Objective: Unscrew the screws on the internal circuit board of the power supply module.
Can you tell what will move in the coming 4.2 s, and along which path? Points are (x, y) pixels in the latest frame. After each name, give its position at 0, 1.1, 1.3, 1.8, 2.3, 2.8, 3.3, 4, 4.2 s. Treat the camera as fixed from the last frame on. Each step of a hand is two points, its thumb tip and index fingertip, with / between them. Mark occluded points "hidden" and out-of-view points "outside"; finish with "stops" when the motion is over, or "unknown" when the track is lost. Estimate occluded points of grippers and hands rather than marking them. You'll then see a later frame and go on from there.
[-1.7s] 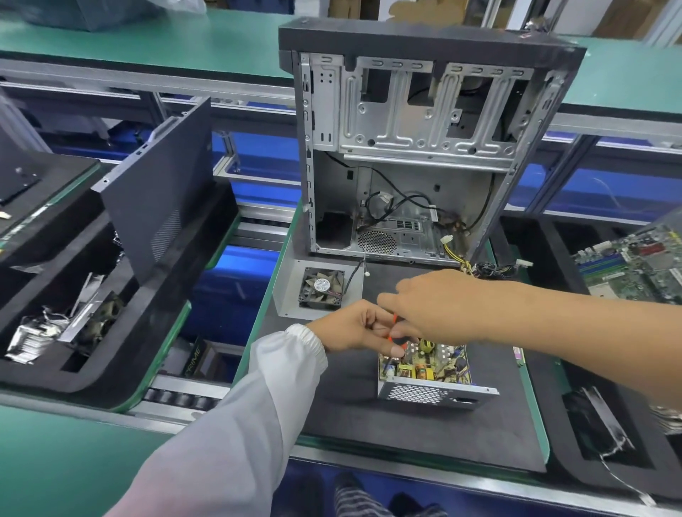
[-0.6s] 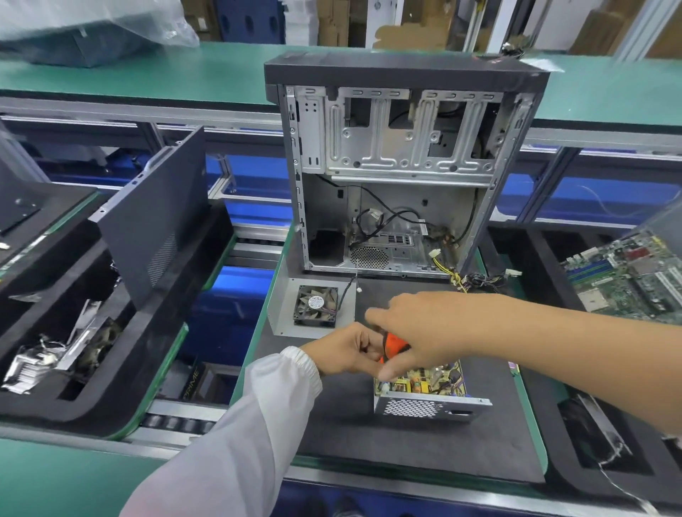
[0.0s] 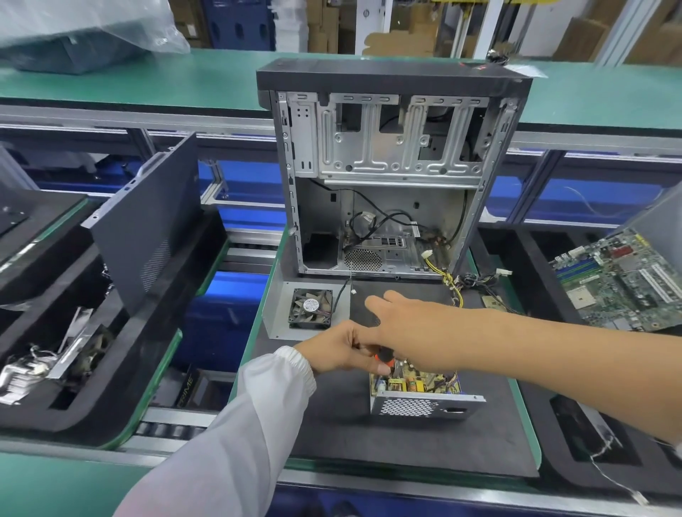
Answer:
orange and black screwdriver: (386, 358) (384, 354) (386, 351) (379, 346) (380, 347) (380, 346) (380, 335) (375, 330) (375, 324)
left hand: (392, 368)/(398, 361) (392, 370)/(387, 363) (386, 367)/(366, 362) (386, 364)/(365, 361) (387, 367)/(360, 359) (384, 365)/(372, 362) (387, 368)/(381, 360) (346, 365)/(346, 376) (342, 369)/(349, 383)
right hand: (391, 345)/(362, 338) (372, 339)/(378, 324) (395, 345)/(365, 343) (382, 341)/(361, 329) (378, 342)/(366, 323) (383, 356)/(363, 338) (362, 356)/(361, 321) (367, 314)/(375, 314) (374, 301)/(382, 304)

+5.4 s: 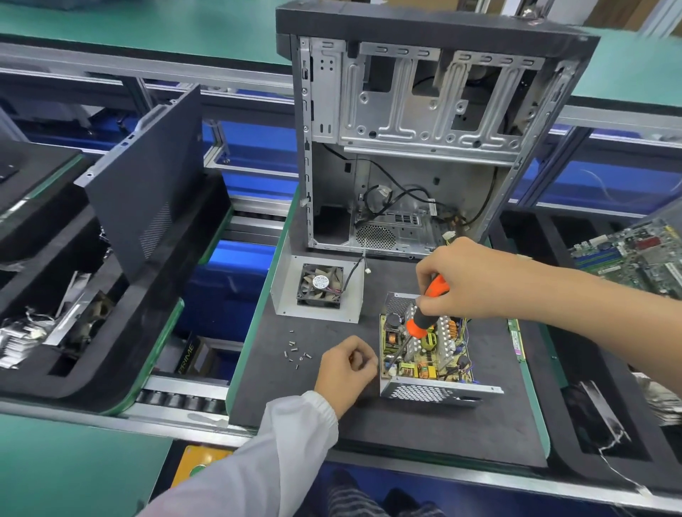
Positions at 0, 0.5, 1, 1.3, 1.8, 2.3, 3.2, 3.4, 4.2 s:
orange and black screwdriver: (422, 320) (432, 301) (545, 289) (552, 310) (505, 313) (495, 325) (483, 328) (478, 336) (493, 338)
left hand: (372, 361)/(372, 363) (367, 321)/(373, 305) (441, 327)/(436, 332) (450, 314)/(444, 325) (422, 315)/(423, 316) (424, 315)/(421, 315) (452, 347)/(465, 351) (465, 373)/(464, 365) (469, 360)/(484, 353)
right hand: (413, 302)/(431, 301) (432, 289)/(437, 277) (559, 259)/(566, 271) (543, 283)/(566, 295) (498, 297)/(506, 293) (486, 311)/(492, 300) (469, 333)/(469, 316) (471, 352)/(460, 329) (490, 351)/(479, 340)

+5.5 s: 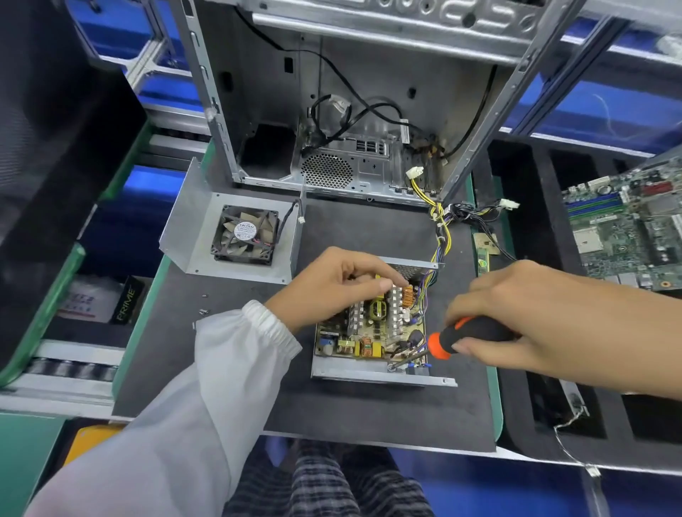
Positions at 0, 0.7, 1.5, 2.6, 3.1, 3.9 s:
orange and black screwdriver: (452, 340) (450, 340) (447, 342) (441, 351) (420, 345) (420, 343)
left hand: (390, 282)/(404, 283) (379, 286)/(394, 291) (380, 286)/(396, 292) (404, 309)/(419, 306) (416, 348)/(431, 354) (414, 361)/(406, 351)
right hand: (454, 344)/(440, 327) (452, 341)/(442, 332) (451, 345)/(437, 331) (414, 355)/(467, 335) (470, 340)/(450, 358) (474, 337)/(432, 337)

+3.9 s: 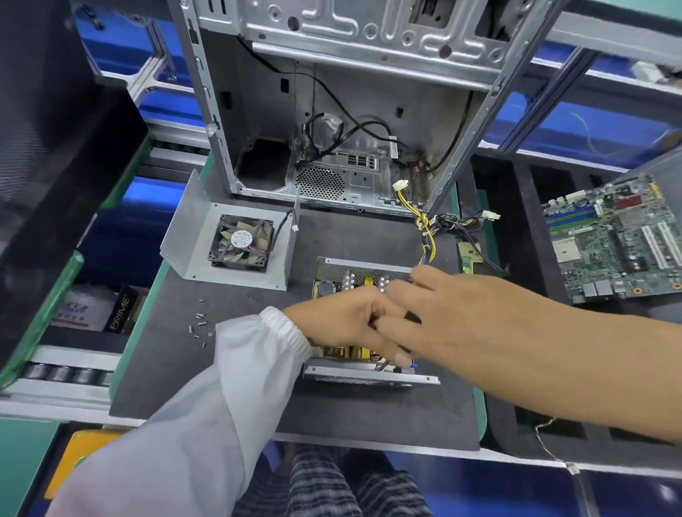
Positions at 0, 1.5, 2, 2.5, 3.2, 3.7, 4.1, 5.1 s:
orange and black screwdriver: (402, 339) hidden hidden (430, 325) (418, 335) (419, 332) (429, 320) (490, 243)
left hand: (399, 360)/(392, 350) (416, 361)/(427, 341) (421, 367)/(423, 348) (419, 364)/(404, 342) (406, 351)/(379, 336) (404, 354)/(381, 339) (381, 316)/(395, 313) (355, 270)/(359, 293)

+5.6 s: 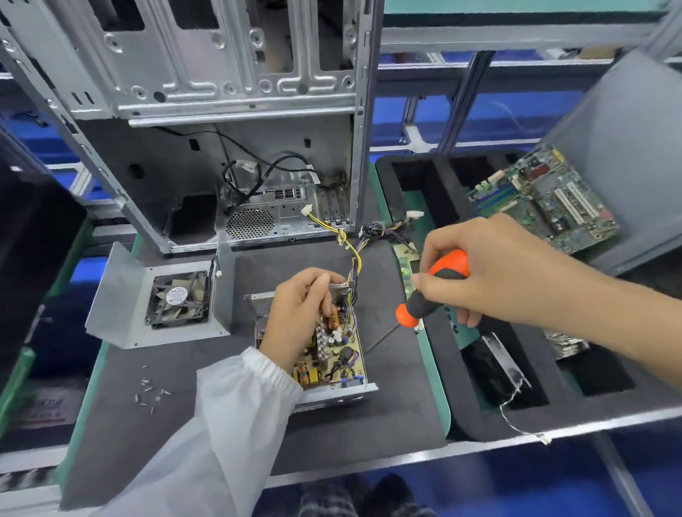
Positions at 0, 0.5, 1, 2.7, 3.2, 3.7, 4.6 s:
orange and black screwdriver: (420, 303) (403, 329) (400, 330) hidden (366, 338) (369, 325) (363, 343)
left hand: (322, 275)/(342, 281) (322, 286)/(344, 283) (330, 284)/(345, 294) (374, 377)/(371, 357) (380, 372)/(378, 359) (385, 364)/(383, 358) (384, 356)/(381, 358)
right hand: (408, 277)/(426, 286) (388, 309)/(404, 310) (386, 314)/(405, 314) unknown

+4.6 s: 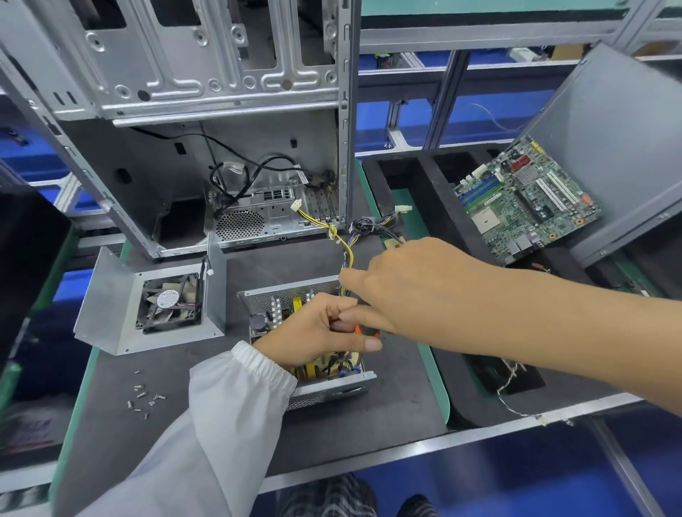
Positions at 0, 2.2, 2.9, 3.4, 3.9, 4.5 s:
orange and black screwdriver: (358, 326) (366, 320) (372, 309) (416, 287) (413, 237) (428, 257)
left hand: (379, 342)/(377, 344) (380, 343)/(388, 334) (382, 341)/(375, 335) (347, 275)/(357, 310) (350, 285)/(341, 311) (360, 244)/(325, 273)
right hand: (338, 302)/(360, 286) (349, 284)/(362, 279) (344, 337)/(344, 290) (393, 259)/(414, 263) (405, 210)/(420, 215) (416, 232)/(436, 236)

